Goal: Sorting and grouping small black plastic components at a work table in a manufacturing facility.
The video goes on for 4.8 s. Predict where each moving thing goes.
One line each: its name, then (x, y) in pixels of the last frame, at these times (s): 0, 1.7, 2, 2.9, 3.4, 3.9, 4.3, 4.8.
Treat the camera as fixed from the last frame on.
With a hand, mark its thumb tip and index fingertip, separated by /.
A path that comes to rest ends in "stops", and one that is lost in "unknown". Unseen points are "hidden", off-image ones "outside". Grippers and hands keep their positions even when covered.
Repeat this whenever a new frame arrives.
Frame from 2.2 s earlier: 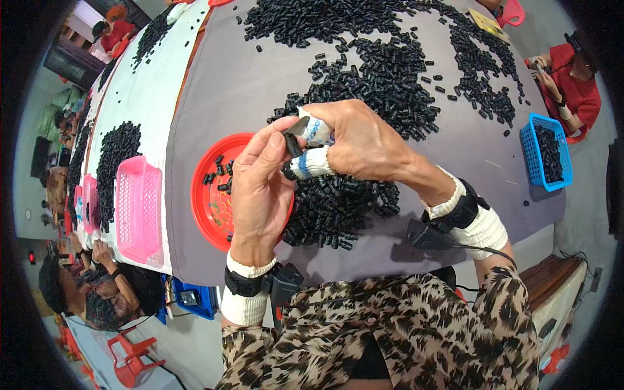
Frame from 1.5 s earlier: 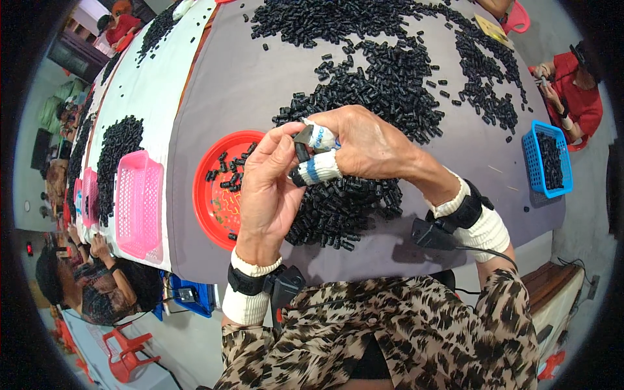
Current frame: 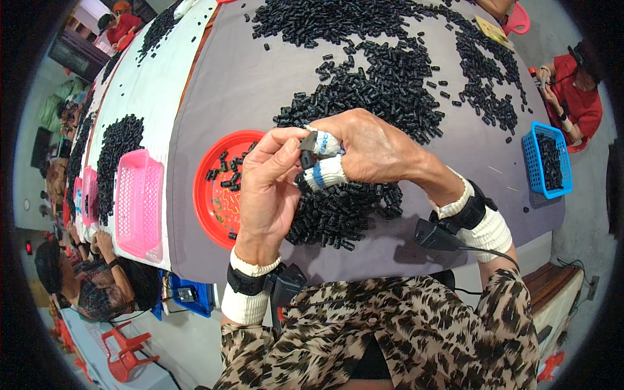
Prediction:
left hand: (287, 141)/(302, 133) (296, 150)/(302, 131) (284, 151)/(293, 128) (289, 153)/(300, 131) stops
right hand: (314, 179)/(314, 156) (309, 169)/(322, 152) (310, 170)/(318, 154) (311, 182)/(315, 161) (313, 178)/(322, 163) (315, 186)/(320, 164) (311, 185)/(326, 163) (316, 183)/(320, 160)

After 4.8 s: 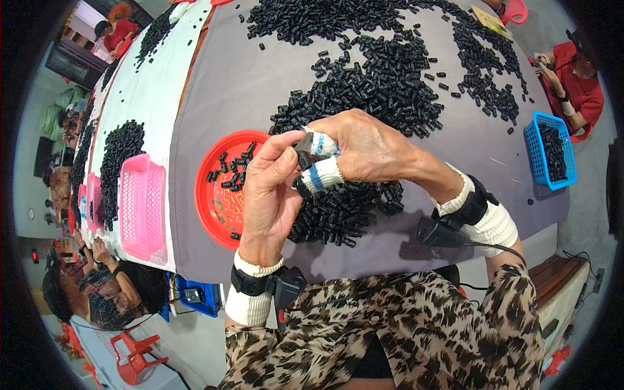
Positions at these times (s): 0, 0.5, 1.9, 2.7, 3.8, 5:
small blade with cloth-wrapped handle: (314, 143) (313, 148) (312, 143) (309, 155) (376, 127) (304, 129)
small black plastic component: (303, 159) (304, 162) (302, 159) (283, 157) hidden hidden
left hand: (286, 152)/(297, 130) (287, 152)/(297, 134) (281, 150)/(297, 134) (265, 151)/(274, 138) (357, 169)/(355, 159) (265, 146)/(270, 131)
right hand: (311, 181)/(315, 158) (311, 180)/(317, 163) (306, 179)/(312, 159) (307, 179)/(322, 164) (370, 145)/(377, 147) (288, 166)/(304, 143)

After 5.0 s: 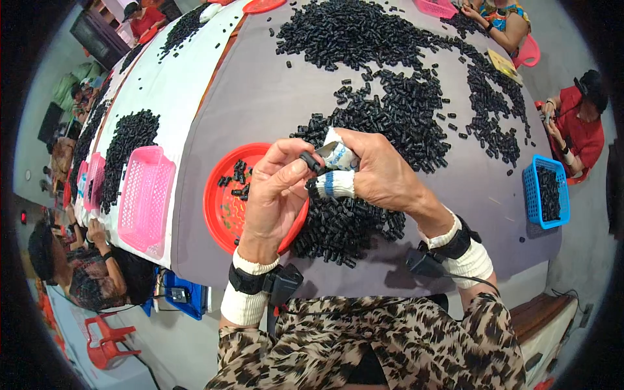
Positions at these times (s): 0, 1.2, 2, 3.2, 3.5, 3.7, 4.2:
small black plastic component: (310, 162) (318, 161) (306, 156) (321, 170) stops
left hand: (298, 163)/(303, 150) (302, 156)/(310, 136) (293, 156)/(304, 135) (310, 159)/(320, 144) (313, 160)/(321, 146) (313, 159)/(323, 144) (306, 162)/(320, 146)
right hand: (316, 184)/(332, 166) (320, 173)/(336, 150) (318, 184)/(329, 162) (320, 190)/(326, 168) (322, 188)/(332, 173) (322, 190)/(332, 173) (324, 196)/(332, 174)

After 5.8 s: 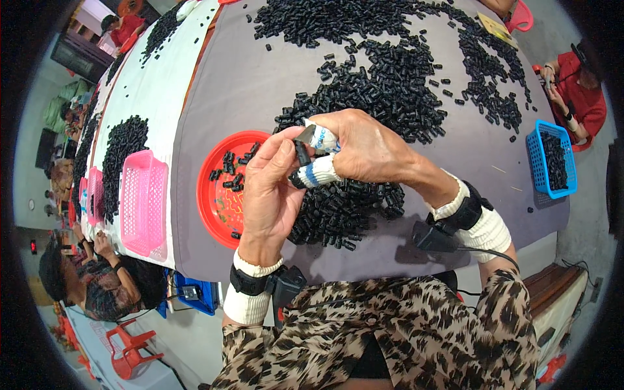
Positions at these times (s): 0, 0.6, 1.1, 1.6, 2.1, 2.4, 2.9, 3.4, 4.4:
small blade with cloth-wrapped handle: (316, 136) (314, 145) (311, 142) (310, 147) (333, 108) (360, 105) (391, 116) (366, 119) (287, 123)
small black plastic component: hidden hidden hidden hidden hidden hidden hidden (316, 143) (265, 143)
right hand: (305, 175)/(316, 153) (308, 179)/(314, 159) (301, 177)/(313, 159) (306, 178)/(315, 160) (327, 133)/(332, 125) (357, 127)/(363, 129) (395, 137)/(387, 138) (360, 143)/(362, 141) (276, 164)/(287, 142)

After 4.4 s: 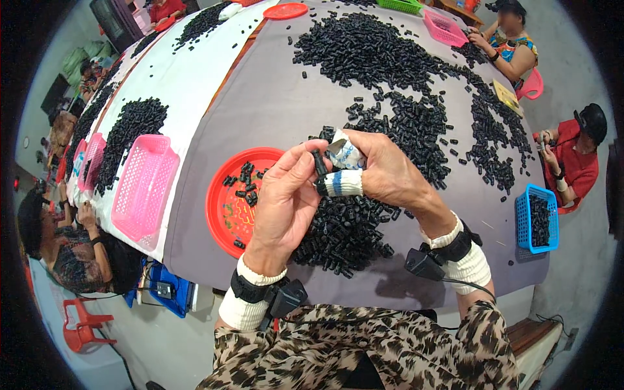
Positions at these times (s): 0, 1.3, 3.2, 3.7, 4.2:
small blade with cloth-wrapped handle: (341, 151) (351, 152) (352, 165) (351, 167) (348, 174)
small black plastic component: (319, 163) (330, 163) (338, 175) (337, 178) (338, 182)
left hand: (303, 154)/(319, 141) (313, 150)/(333, 142) (325, 162)/(340, 153) stops
right hand: (324, 183)/(334, 167) (335, 181)/(342, 170) (336, 197)/(343, 182) stops

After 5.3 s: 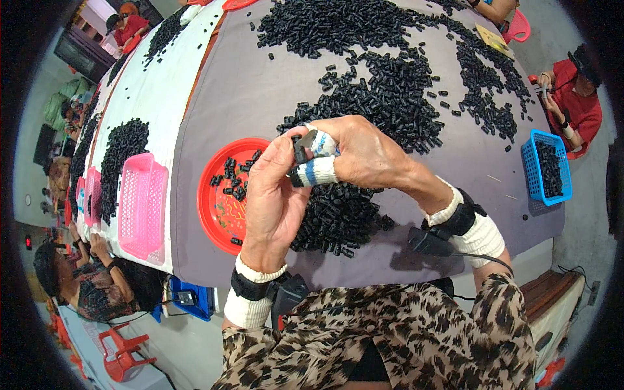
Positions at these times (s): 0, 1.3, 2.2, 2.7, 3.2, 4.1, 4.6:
small blade with cloth-wrapped handle: (316, 140) (314, 135) (307, 152) (307, 156) (305, 161) (356, 142) (348, 136)
small black plastic component: (299, 151) (293, 153) (283, 161) (296, 168) (296, 172) hidden hidden
left hand: (280, 148)/(298, 130) (278, 153)/(292, 129) (266, 157)/(278, 139) (278, 159)/(292, 143) (279, 155)/(290, 143) (341, 191)/(337, 180) (307, 163)/(311, 148)
right hand: (307, 173)/(309, 155) (299, 175)/(318, 155) (295, 183)/(311, 165) (300, 192)/(307, 167) (301, 188)/(309, 172) (358, 161)/(361, 163) (336, 162)/(342, 153)

